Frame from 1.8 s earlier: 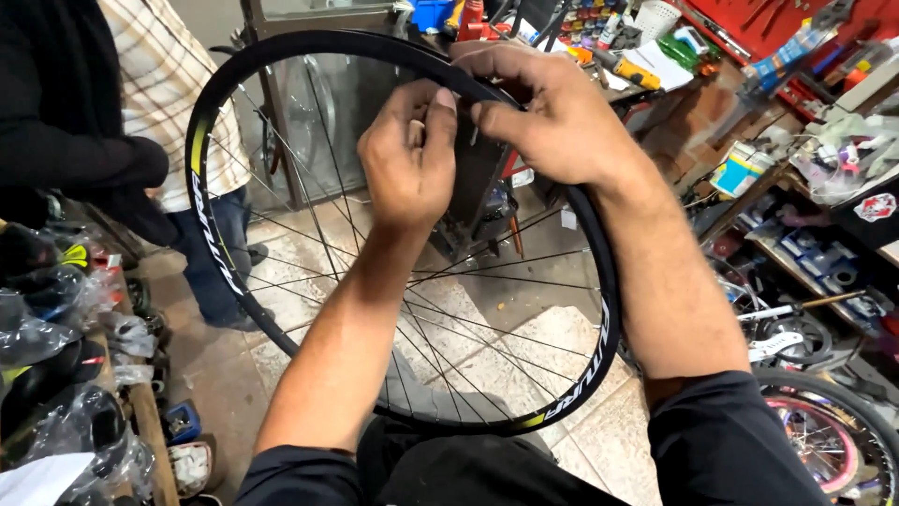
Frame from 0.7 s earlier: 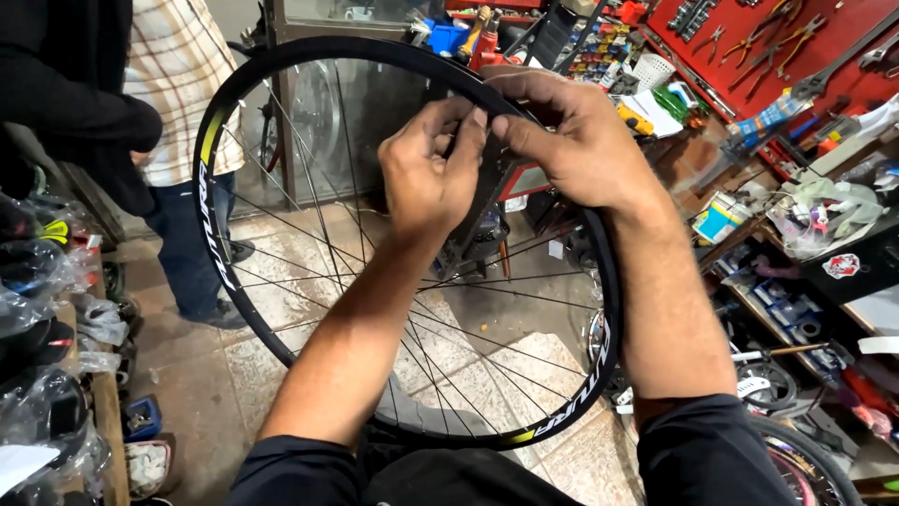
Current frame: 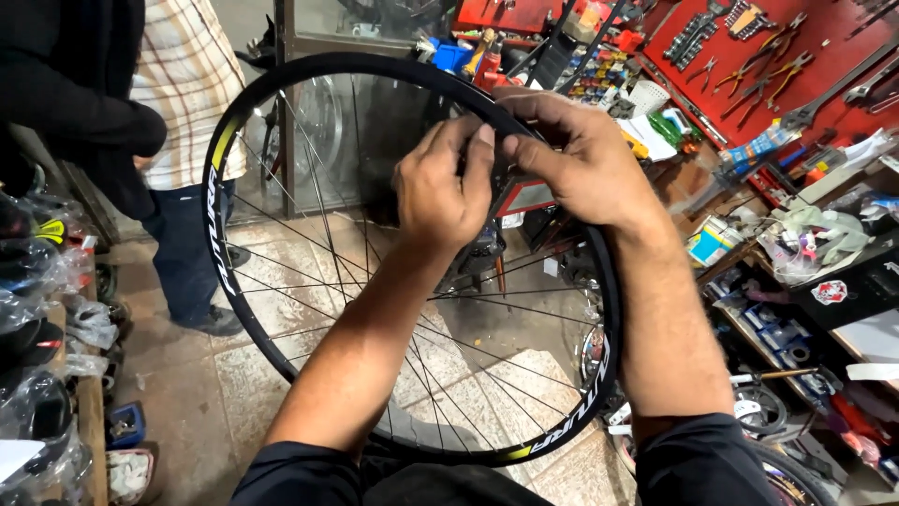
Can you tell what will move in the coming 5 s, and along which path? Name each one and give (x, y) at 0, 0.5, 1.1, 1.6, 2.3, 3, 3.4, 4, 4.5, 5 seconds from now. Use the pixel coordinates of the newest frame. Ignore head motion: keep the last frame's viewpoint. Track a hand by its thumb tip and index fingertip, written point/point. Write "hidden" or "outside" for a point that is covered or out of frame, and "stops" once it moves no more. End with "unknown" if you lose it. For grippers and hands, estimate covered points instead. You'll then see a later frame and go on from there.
black spoked bicycle wheel: (410, 270) (409, 268) (408, 272) (392, 267) (378, 271) (360, 265) (355, 259) (415, 247) (417, 255) (418, 257)
left hand: (481, 134)/(483, 124) (483, 130)/(475, 120) (490, 135)/(475, 116) (502, 151)/(480, 123) (515, 145)/(507, 129) (517, 157)/(513, 151) (506, 156)/(508, 153) (519, 220)/(529, 197) (381, 268)/(371, 260) (377, 261)/(377, 265)
right hand: (505, 145)/(496, 103) (508, 144)/(496, 103) (513, 145)/(499, 105) (532, 157)/(517, 111) (533, 166)/(530, 128) (540, 175)/(539, 139) (530, 178)/(529, 139) (520, 123)/(524, 79) (539, 152)/(536, 122) (541, 155)/(537, 112)

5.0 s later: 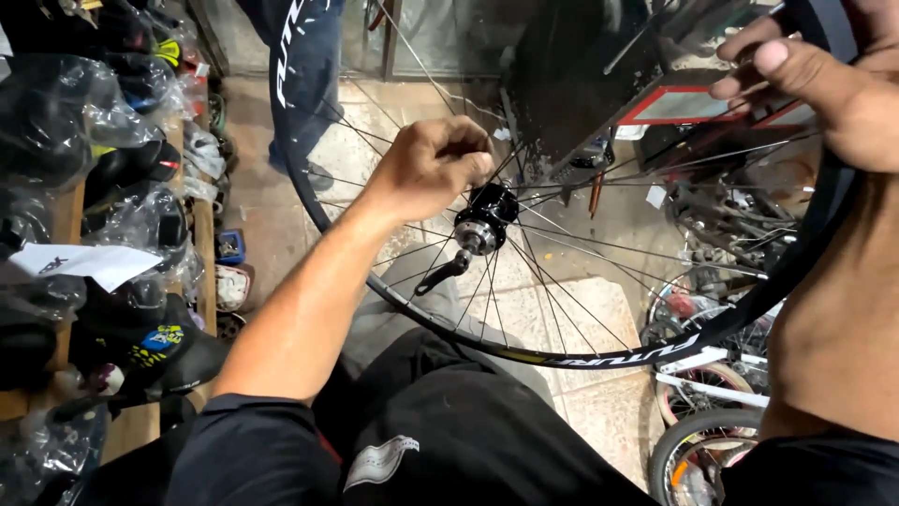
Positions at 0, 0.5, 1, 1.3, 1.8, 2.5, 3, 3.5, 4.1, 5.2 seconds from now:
black spoked bicycle wheel: (534, 162) (537, 165) (559, 169) (560, 165) (554, 166) (541, 168) (552, 165) (555, 168) (546, 167) (548, 188)
left hand: (486, 158)/(485, 163) (509, 141)/(505, 161) (534, 204)/(530, 182) (524, 201)/(526, 180) (528, 193)/(540, 176) (528, 55)/outside (465, 127)/(462, 112) (460, 141)/(450, 158) (522, 132)/(508, 123) (633, 129)/(701, 64)
right hand: (766, 49)/outside (774, 77)/outside (824, 105)/(873, 13) (826, 119)/(867, 26) (825, 136)/(880, 32) (817, 113)/(863, 8) (823, 112)/(873, 6) (817, 95)/outside (813, 98)/outside outside

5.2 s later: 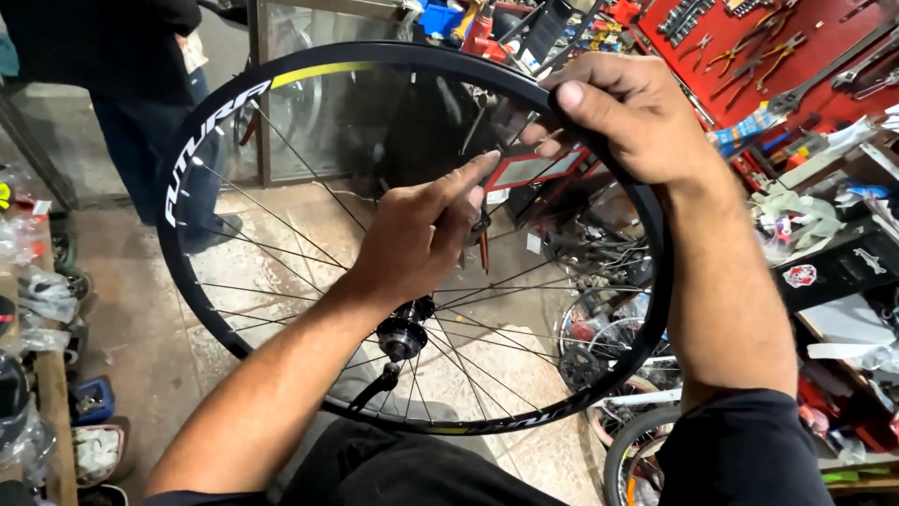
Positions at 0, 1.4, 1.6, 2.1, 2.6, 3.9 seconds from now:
black spoked bicycle wheel: (414, 260) (404, 258) (405, 256) (422, 258) (429, 274) (429, 297)
left hand: (465, 204)/(492, 155) (452, 197)/(477, 152) (453, 194)/(477, 151) (464, 153)/(479, 116) (431, 71)/(435, 69) (416, 85)/(411, 77)
right hand: (560, 95)/(547, 106) (554, 95)/(548, 107) (555, 94)/(547, 107) (524, 69)/(520, 85) (430, 36)/(430, 43) (420, 36)/(440, 73)

